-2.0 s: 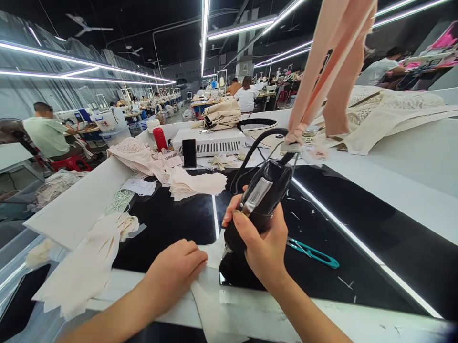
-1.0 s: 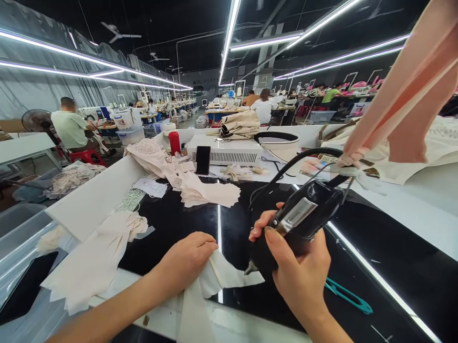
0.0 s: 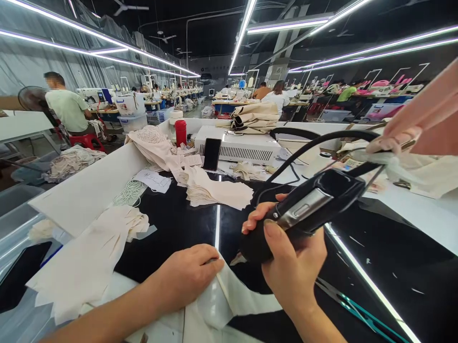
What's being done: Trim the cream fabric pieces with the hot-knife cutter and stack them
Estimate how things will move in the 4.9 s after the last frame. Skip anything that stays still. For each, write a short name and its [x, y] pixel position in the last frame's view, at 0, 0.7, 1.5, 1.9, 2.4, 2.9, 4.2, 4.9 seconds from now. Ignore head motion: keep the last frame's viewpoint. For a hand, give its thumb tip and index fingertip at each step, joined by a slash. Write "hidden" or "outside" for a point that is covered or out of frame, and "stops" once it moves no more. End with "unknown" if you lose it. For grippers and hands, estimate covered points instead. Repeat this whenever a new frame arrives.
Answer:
black hot-knife cutter: [301, 214] [281, 209] [294, 218] [316, 227] [294, 227] [298, 229] [348, 252] [319, 245]
cream fabric piece: [213, 305] [216, 303] [214, 304] [215, 304] [215, 307] [215, 308] [215, 282] [216, 285]
left hand: [215, 266]/[223, 268] [213, 267]/[224, 267] [212, 269]/[222, 268] [229, 281]/[232, 281] [221, 284]/[228, 285] [221, 287]/[228, 286] [235, 306]/[244, 296] [241, 312]/[248, 300]
right hand: [262, 216]/[276, 203] [243, 211]/[259, 204] [256, 218]/[272, 213] [275, 228]/[291, 222] [262, 229]/[278, 227] [267, 232]/[284, 229] [302, 254]/[326, 249] [282, 245]/[303, 240]

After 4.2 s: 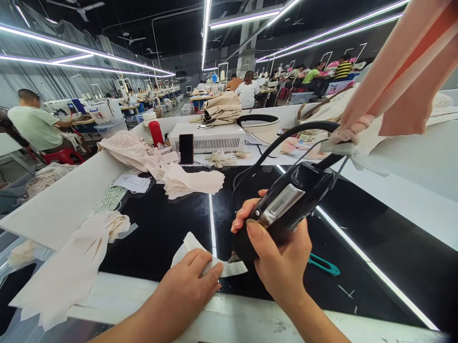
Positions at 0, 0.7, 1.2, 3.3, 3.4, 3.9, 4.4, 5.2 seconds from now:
black hot-knife cutter: [283, 208] [264, 209] [263, 206] [296, 172] stops
cream fabric piece: [197, 262] [198, 264] [198, 264] [198, 204] [201, 185] [198, 179] stops
left hand: [215, 277]/[222, 268] [219, 280]/[225, 269] [217, 282]/[224, 268] [192, 174]/[195, 172] [189, 163]/[189, 161] [185, 166]/[182, 162] [152, 177]/[149, 175] [91, 206]/[92, 215]
right hand: [244, 216]/[259, 207] [230, 212]/[246, 205] [227, 212]/[242, 204] [208, 216]/[206, 217] [213, 195]/[212, 197] [214, 170]/[212, 171] [207, 183]/[204, 183] unknown

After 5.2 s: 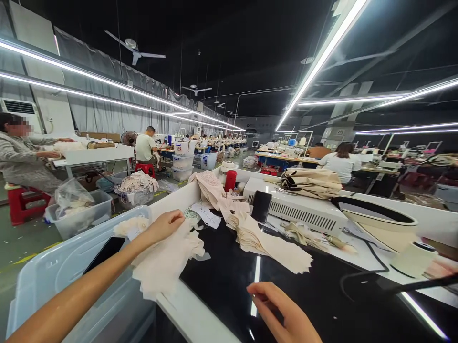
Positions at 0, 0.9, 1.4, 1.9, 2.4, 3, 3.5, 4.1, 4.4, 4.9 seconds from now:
cream fabric piece: [166, 255] outside outside outside outside outside outside outside outside [254, 342]
left hand: [185, 220]/[182, 227] outside/[243, 340] outside [283, 327]/[258, 340] [298, 332]/outside outside outside [245, 303]/[248, 313] outside outside

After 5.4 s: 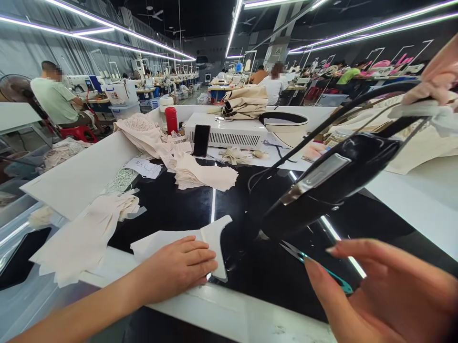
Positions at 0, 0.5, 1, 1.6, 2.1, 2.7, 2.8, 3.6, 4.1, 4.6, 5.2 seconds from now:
black hot-knife cutter: [331, 183] [329, 168] [324, 234] [326, 239] [320, 236] [322, 236] [322, 237] [320, 235] [319, 234] [314, 230] [310, 230]
left hand: [211, 278]/[219, 266] [215, 278]/[221, 271] [221, 281]/[216, 276] [223, 273]/[218, 276] [224, 275]/[221, 277] [224, 262]/[221, 264] [225, 260]/[223, 265] [220, 276]/[225, 269] stops
right hand: [299, 256]/[346, 238] [286, 183]/[298, 173] [266, 247]/[282, 217] [268, 253]/[282, 220] [260, 248]/[277, 218] [257, 246]/[276, 222] [258, 247]/[274, 223] [262, 249]/[279, 218] [260, 247]/[279, 215] [260, 242]/[280, 214] [254, 242]/[277, 213]

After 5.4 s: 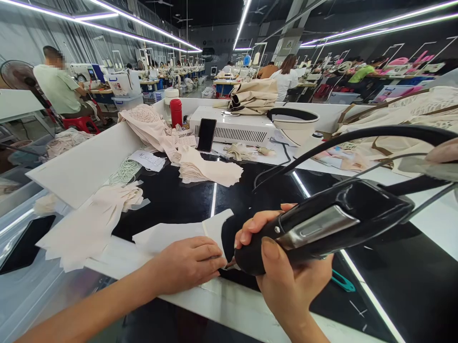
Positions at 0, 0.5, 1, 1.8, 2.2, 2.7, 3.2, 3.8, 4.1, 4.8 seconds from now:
black hot-knife cutter: [319, 226] [323, 226] [324, 237] [317, 187] [318, 188] [323, 189] [327, 194] [318, 199] [320, 200] [319, 192]
cream fabric piece: [188, 236] [187, 236] [189, 240] [186, 255] stops
left hand: [223, 272]/[226, 264] [221, 269]/[226, 263] [212, 270]/[218, 260] [232, 253]/[240, 245] [228, 252]/[237, 242] [231, 250]/[236, 242] [230, 249]/[236, 241] [222, 241]/[234, 240] [219, 244]/[226, 245] [211, 239]/[222, 239]
right hand: [262, 232]/[285, 212] [261, 233]/[287, 208] [259, 242]/[280, 235] [274, 192]/[293, 189] [271, 196]/[294, 189] [276, 192]/[297, 188] [279, 195]/[299, 189] [272, 201]/[296, 197] [273, 203]/[297, 197] [272, 196]/[293, 188]

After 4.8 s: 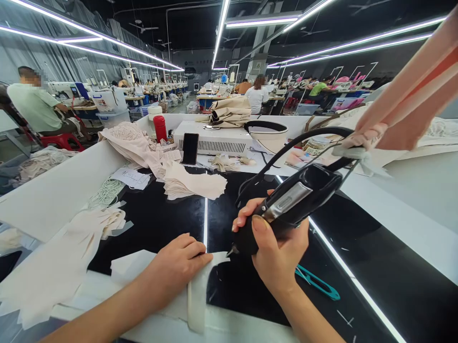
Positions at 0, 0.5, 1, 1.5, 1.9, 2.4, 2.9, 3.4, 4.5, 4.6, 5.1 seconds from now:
black hot-knife cutter: [288, 205] [267, 200] [275, 202] [274, 212] [289, 212] [281, 212] [289, 220] [292, 228] [263, 205] [261, 205] [251, 200]
cream fabric piece: [176, 280] [176, 279] [177, 279] [176, 279] [176, 279] [175, 279] [173, 274] [170, 266] [177, 260] stops
left hand: [199, 258]/[210, 257] [201, 258]/[212, 256] [201, 258]/[212, 256] [201, 260]/[212, 257] [201, 260]/[211, 258] [198, 257]/[210, 255] [188, 280]/[203, 284] [188, 263]/[203, 260] [201, 269]/[212, 261] stops
right hand: [248, 211]/[266, 202] [231, 208]/[250, 198] [239, 206]/[258, 197] [237, 218]/[255, 207] [249, 217]/[265, 204] [246, 216]/[264, 205] [246, 226]/[267, 212] [248, 231]/[268, 220] [226, 213]/[246, 203] [226, 211]/[246, 201] [219, 209]/[235, 203]

